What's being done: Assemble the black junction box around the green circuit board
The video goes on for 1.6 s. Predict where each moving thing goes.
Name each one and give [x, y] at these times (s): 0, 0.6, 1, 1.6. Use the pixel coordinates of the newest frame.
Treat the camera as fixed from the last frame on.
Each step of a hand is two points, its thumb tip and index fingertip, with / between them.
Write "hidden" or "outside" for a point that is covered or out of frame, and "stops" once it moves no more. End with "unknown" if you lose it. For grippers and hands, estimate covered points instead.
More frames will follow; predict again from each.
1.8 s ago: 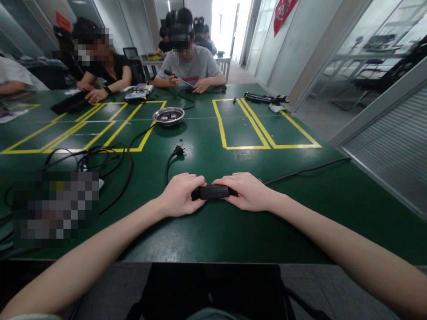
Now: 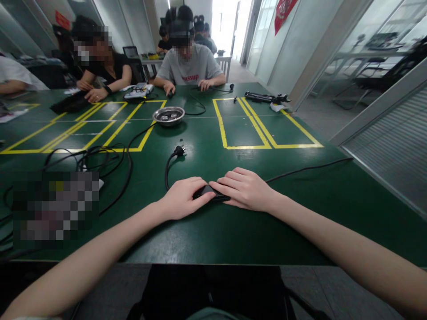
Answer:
black junction box base: [215, 197] [213, 194] [213, 193] [206, 193]
right hand: [219, 201]/[208, 186] [216, 199]/[217, 189] [216, 201]/[209, 183] [218, 193]/[204, 186]

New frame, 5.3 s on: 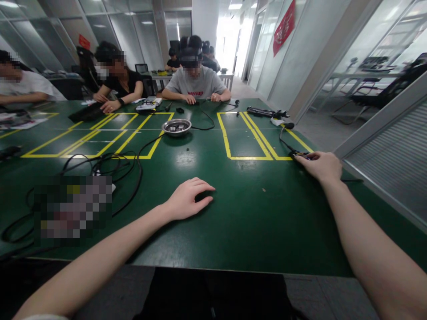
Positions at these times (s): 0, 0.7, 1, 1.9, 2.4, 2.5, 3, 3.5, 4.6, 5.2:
green circuit board with black power cord: [304, 156] hidden hidden [222, 208] [215, 195] [215, 194] stops
black junction box base: [294, 156] hidden hidden [224, 224] [218, 220] [216, 218] [215, 211] [217, 207] stops
black junction box cover: hidden hidden hidden [220, 196] [215, 178] stops
left hand: [212, 198]/[216, 193] [212, 198]/[216, 195] [212, 199]/[216, 195] [218, 215]/[214, 206] [210, 201]/[208, 193] [209, 200]/[208, 191] [209, 199]/[209, 190] [207, 196]/[210, 190] [207, 195]/[207, 188] [206, 195]/[206, 188]

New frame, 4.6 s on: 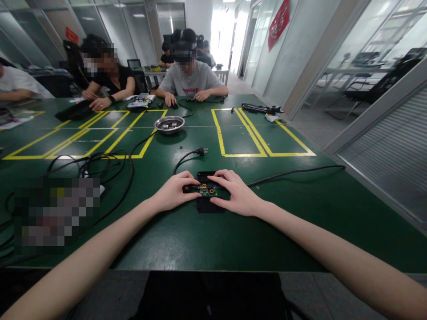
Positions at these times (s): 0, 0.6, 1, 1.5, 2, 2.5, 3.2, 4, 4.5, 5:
green circuit board with black power cord: [208, 190] [209, 190] [209, 189] [211, 192] [211, 203] [211, 204] [210, 204] [210, 198] stops
left hand: [200, 194]/[201, 186] [200, 194]/[200, 187] [200, 193]/[200, 187] [202, 198]/[201, 192] [203, 210]/[200, 202] [202, 210]/[200, 204] [201, 209]/[200, 203] [201, 203]/[200, 197] [201, 204]/[200, 197] [200, 208]/[199, 197]
right hand: [212, 199]/[206, 180] [218, 196]/[213, 180] [227, 188]/[229, 188] [226, 191]/[220, 188] [222, 208]/[217, 199] [221, 209]/[217, 201] [220, 209]/[218, 201] [220, 203]/[218, 196] [224, 197]/[219, 196] [225, 198]/[226, 199]

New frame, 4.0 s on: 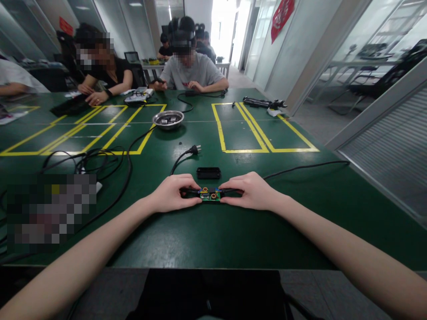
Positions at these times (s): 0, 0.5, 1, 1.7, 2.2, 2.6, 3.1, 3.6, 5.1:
green circuit board with black power cord: [210, 195] [210, 196] [211, 196] [210, 195] [210, 190] stops
black junction box base: [211, 201] [212, 202] [212, 201] [212, 201] [211, 196] stops
left hand: [200, 200]/[200, 194] [200, 201]/[199, 193] [200, 205]/[199, 194] [196, 196]/[192, 201] [196, 192]/[192, 197] [195, 191]/[193, 196] [196, 185]/[193, 191] [196, 186]/[193, 192] [201, 194]/[206, 166]
right hand: [220, 200]/[218, 193] [224, 193]/[219, 193] [225, 195]/[226, 196] [226, 195]/[229, 198] [228, 191]/[229, 194] [226, 189]/[228, 193] [225, 189]/[225, 191] [225, 187]/[225, 190] [221, 177]/[218, 170]

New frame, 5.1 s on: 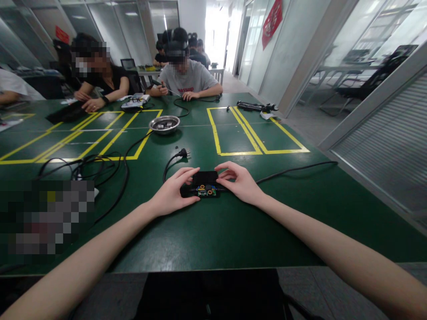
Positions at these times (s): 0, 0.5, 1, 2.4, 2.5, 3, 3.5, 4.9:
black junction box cover: [205, 178] [205, 177] [206, 179] [208, 189] [208, 188] [208, 190] [207, 192] [207, 188]
left hand: [198, 197]/[202, 170] [198, 197]/[202, 171] [197, 199]/[199, 177] [198, 199]/[199, 189] [199, 200]/[200, 189] [199, 198]/[203, 189] [204, 201]/[204, 193] [207, 197]/[203, 188]
right hand: [217, 180]/[214, 172] [218, 180]/[211, 172] [218, 182]/[211, 175] [217, 197]/[204, 186] [217, 195]/[204, 186] [215, 195]/[204, 188] [209, 202]/[205, 189] [212, 197]/[209, 187]

